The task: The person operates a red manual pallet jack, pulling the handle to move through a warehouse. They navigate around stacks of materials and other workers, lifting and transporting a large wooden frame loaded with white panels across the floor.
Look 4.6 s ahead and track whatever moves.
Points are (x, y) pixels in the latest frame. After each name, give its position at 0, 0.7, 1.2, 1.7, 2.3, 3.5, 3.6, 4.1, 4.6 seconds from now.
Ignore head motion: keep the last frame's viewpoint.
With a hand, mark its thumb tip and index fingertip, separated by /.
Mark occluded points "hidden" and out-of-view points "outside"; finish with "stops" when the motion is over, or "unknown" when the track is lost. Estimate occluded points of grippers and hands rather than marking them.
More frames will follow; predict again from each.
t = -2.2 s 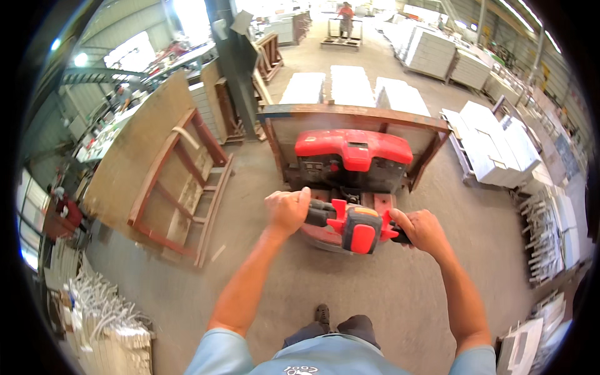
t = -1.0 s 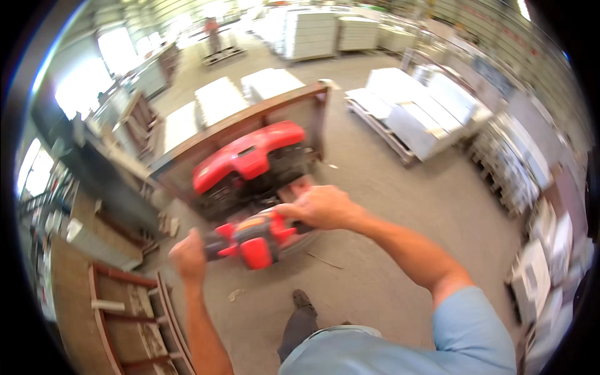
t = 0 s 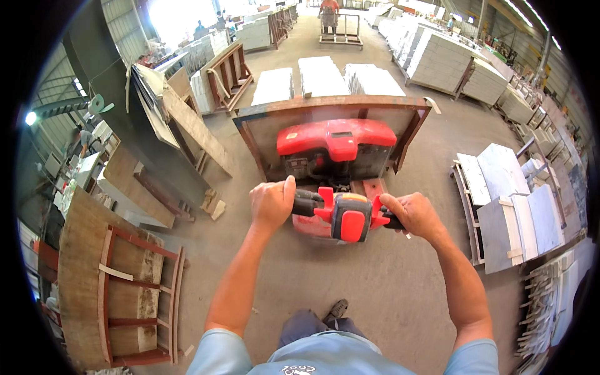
red pallet jack: (337, 171) (338, 117) (344, 89) (348, 77) (338, 77) (331, 52) (330, 51) (328, 44) (325, 39)
wooden frame loaded with white panels: (330, 103) (328, 69) (335, 51) (336, 44) (321, 46) (317, 32) (316, 31) (314, 26) (311, 24)
left hand: (291, 179)/(288, 194) (321, 123)/(316, 140) (306, 95)/(302, 110) (318, 84)/(315, 97) (354, 75)/(352, 84) (322, 56)/(320, 65) (322, 55)/(320, 63) (309, 49)/(308, 56) (303, 44)/(301, 51)
right hand: (384, 196)/(392, 221) (393, 134)/(398, 157) (373, 99)/(383, 121) (376, 88)/(381, 105) (397, 78)/(403, 92) (359, 54)/(365, 66) (358, 53)/(364, 65) (343, 49)/(348, 57) (334, 42)/(340, 50)

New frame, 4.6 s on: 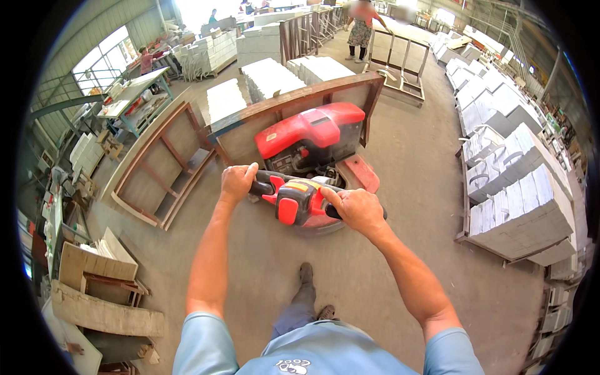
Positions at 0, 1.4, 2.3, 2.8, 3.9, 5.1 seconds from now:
red pallet jack: (315, 157) (338, 95) (346, 88) (346, 86) (346, 68) (346, 65)
wooden frame loaded with white panels: (289, 98) (314, 60) (323, 55) (324, 51) (325, 40) (324, 39)
left hand: (256, 164)/(252, 179) (295, 105)/(291, 119) (293, 105)/(290, 121) (283, 105)/(284, 121) (319, 97)/(322, 112) (351, 99)/(354, 110)
right hand: (326, 194)/(341, 207) (352, 116)/(362, 127) (360, 119)/(347, 115) (353, 113)/(339, 107) (375, 86)/(378, 95) (386, 83)/(387, 89)

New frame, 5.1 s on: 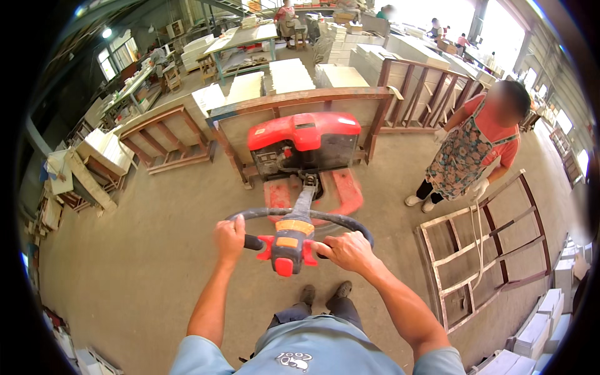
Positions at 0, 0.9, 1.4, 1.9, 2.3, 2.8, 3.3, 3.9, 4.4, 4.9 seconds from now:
red pallet jack: (307, 164) (317, 140) (305, 141) (307, 145) (316, 142) (317, 135) (320, 132) (314, 124) (312, 126) (309, 128)
wooden frame loaded with white panels: (296, 99) (296, 87) (290, 91) stops
left hand: (240, 218)/(240, 230) (238, 180)/(238, 197) (268, 187)/(265, 202) (272, 193)/(272, 209) (259, 199)/(261, 216) (264, 188)/(266, 205) (258, 186)/(261, 205) (261, 183)/(264, 203) (264, 190)/(265, 207) (265, 191)/(266, 207)
right hand: (313, 247)/(331, 252) (315, 194)/(331, 196) (346, 196)/(351, 198) (350, 201)/(357, 202) (346, 201)/(352, 201) (346, 177)/(339, 180) (343, 172)/(335, 177) (345, 169)/(335, 173) (344, 174)/(338, 178) (346, 177)/(339, 180)

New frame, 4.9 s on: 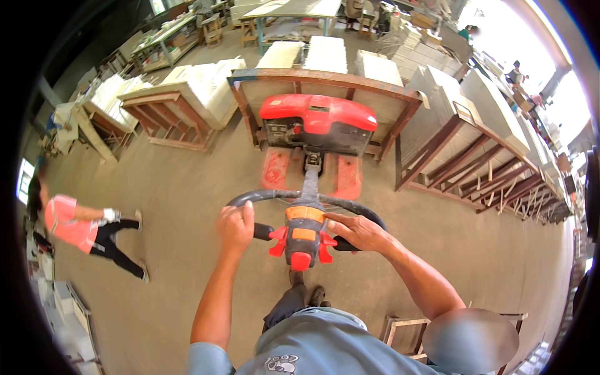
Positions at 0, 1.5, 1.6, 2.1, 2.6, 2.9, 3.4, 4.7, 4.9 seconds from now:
red pallet jack: (315, 148) (294, 172) (291, 175) (274, 190) (271, 218) (250, 238) (185, 278) (175, 225) (174, 223)
left hand: (247, 203)/(246, 218) (256, 203)/(255, 216) (256, 204)/(256, 217) (243, 210)/(243, 222) (241, 210)/(241, 223) (221, 232)/(225, 242) (165, 255)/(173, 262) (162, 238)/(167, 243) (161, 239)/(164, 244)
right hand: (331, 223)/(329, 216) (330, 260)/(333, 218) (329, 263)/(334, 221) (311, 276)/(327, 258) (308, 287)/(329, 280) (288, 314)/(303, 303) (211, 346)/(228, 346) (177, 312)/(191, 316) (174, 313)/(188, 319)

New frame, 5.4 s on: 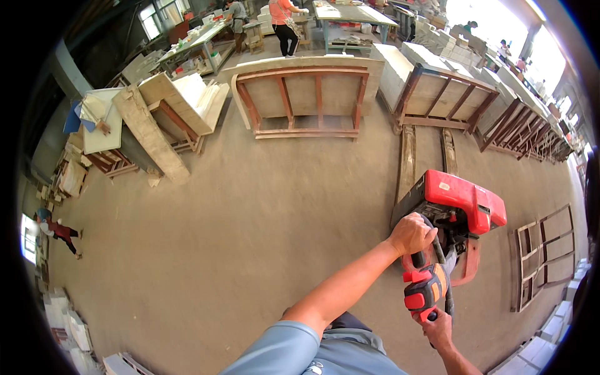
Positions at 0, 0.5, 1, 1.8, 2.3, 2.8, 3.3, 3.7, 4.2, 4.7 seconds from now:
red pallet jack: (445, 220) (401, 211) (355, 213) (287, 217) (309, 212) (273, 221) (194, 230) (170, 238) (143, 249) (117, 248)
left hand: (434, 230)/(422, 237) (380, 205)/(368, 213) (308, 172)/(298, 180) (260, 192)/(259, 197) (260, 180)/(258, 186) (217, 173)/(217, 184) (178, 188)/(180, 194) (158, 194)/(162, 201) (136, 208)/(141, 214) (115, 216)/(118, 220)
right hand: (416, 315)/(423, 317) (345, 295)/(356, 302) (264, 256)/(288, 271) (239, 270)/(260, 279) (240, 262)/(261, 270) (200, 255)/(220, 264) (158, 258)/(176, 268) (143, 261)/(160, 270) (127, 271)/(142, 280) (109, 268)/(118, 276)

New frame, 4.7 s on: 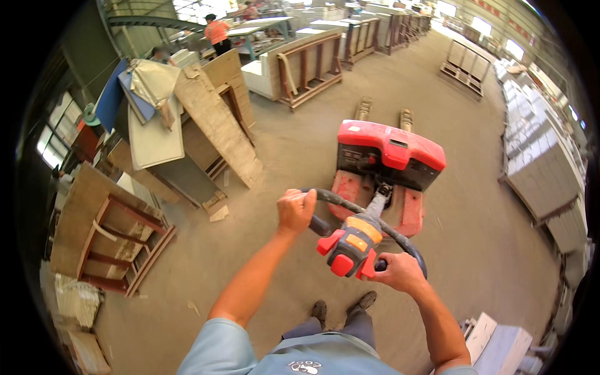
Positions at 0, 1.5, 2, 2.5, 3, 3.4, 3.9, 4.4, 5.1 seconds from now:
red pallet jack: (386, 173) (367, 166) (372, 170) (394, 163) (435, 153) (448, 158) (472, 148) (489, 136) (495, 121)
left hand: (312, 191)/(307, 207) (218, 105)/(214, 124) (272, 94)/(264, 116) (317, 98)/(309, 117) (408, 113)/(397, 129) (463, 144)/(447, 149) (479, 135)/(465, 141) (497, 144)/(483, 145) (504, 143)/(495, 132)
right hand: (365, 276)/(380, 266) (231, 168)/(221, 201) (262, 165)/(245, 194) (309, 165)/(292, 190) (431, 184)/(411, 204) (493, 199)/(480, 224) (513, 181)/(505, 200) (525, 172)/(524, 185) (530, 145)/(530, 156)

